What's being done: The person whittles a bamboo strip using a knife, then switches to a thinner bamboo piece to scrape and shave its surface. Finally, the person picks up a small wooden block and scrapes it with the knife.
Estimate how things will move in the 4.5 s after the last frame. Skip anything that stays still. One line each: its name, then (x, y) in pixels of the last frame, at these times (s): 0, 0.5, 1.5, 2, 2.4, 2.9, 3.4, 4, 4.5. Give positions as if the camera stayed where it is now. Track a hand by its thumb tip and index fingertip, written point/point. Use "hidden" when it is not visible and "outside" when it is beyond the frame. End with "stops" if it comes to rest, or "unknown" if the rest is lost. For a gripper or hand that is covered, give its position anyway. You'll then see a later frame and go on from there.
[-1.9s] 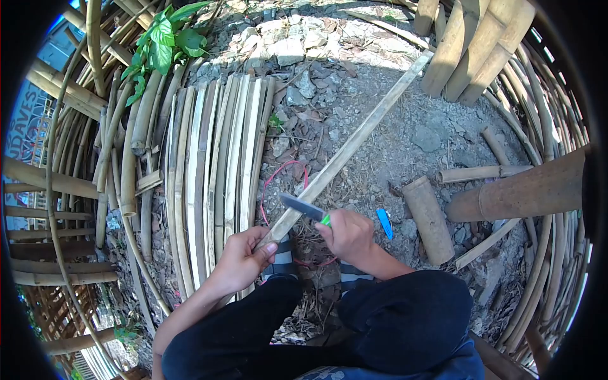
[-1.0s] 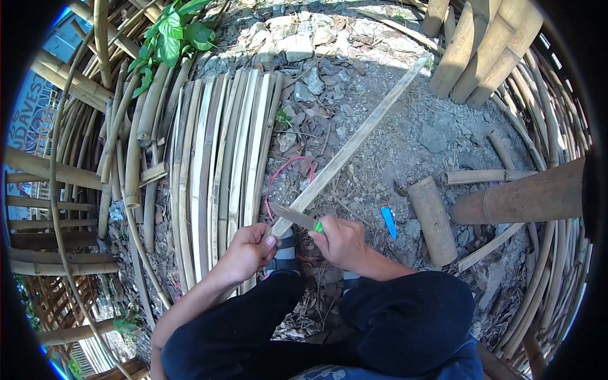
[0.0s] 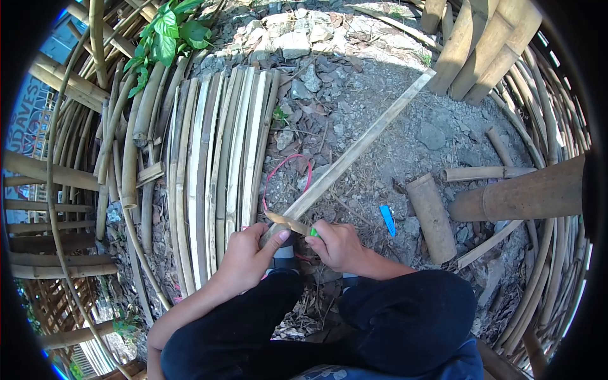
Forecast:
long flat bamboo strip: (348, 159) (348, 155) (348, 151) (347, 146) (343, 151) stops

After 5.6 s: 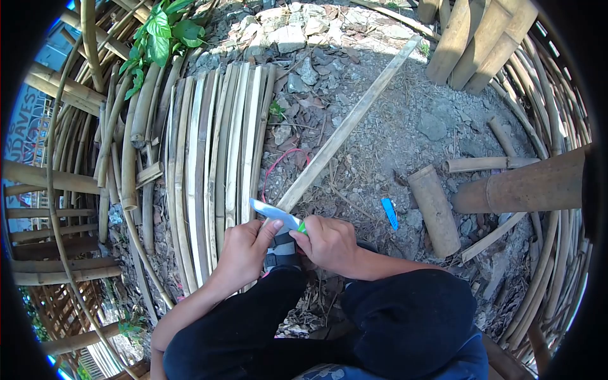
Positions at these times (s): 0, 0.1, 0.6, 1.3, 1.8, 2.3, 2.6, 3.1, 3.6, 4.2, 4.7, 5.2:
long flat bamboo strip: (337, 139) (337, 138) (334, 144) (325, 135) (335, 139) (346, 138) (333, 132) (351, 134) (342, 122) (353, 141) (353, 152) (361, 152)
knife with green handle: (291, 221) (290, 221) (302, 214) (366, 151) (347, 159) (300, 223) (345, 153) (321, 193) (355, 147) (361, 154) (418, 112) (438, 105)
left hand: (277, 222)/(265, 245) (277, 220)/(265, 246) (276, 224)/(268, 244) (263, 225)/(259, 246) (268, 229)/(264, 250) (273, 226)/(269, 252) (266, 224)/(260, 247) (271, 230)/(265, 249) (263, 230)/(255, 248) (264, 239)/(251, 260) (258, 248)/(246, 268) (254, 249)/(244, 271)
right hand: (292, 233)/(311, 231) (293, 231)/(312, 229) (304, 224)/(316, 224) (368, 163)/(373, 175) (347, 169)/(358, 177) (306, 230)/(324, 225) (349, 164)/(366, 168) (332, 198)/(348, 198) (358, 157)/(375, 158) (367, 160)/(381, 163) (414, 121)/(424, 134) (440, 112)/(447, 123)

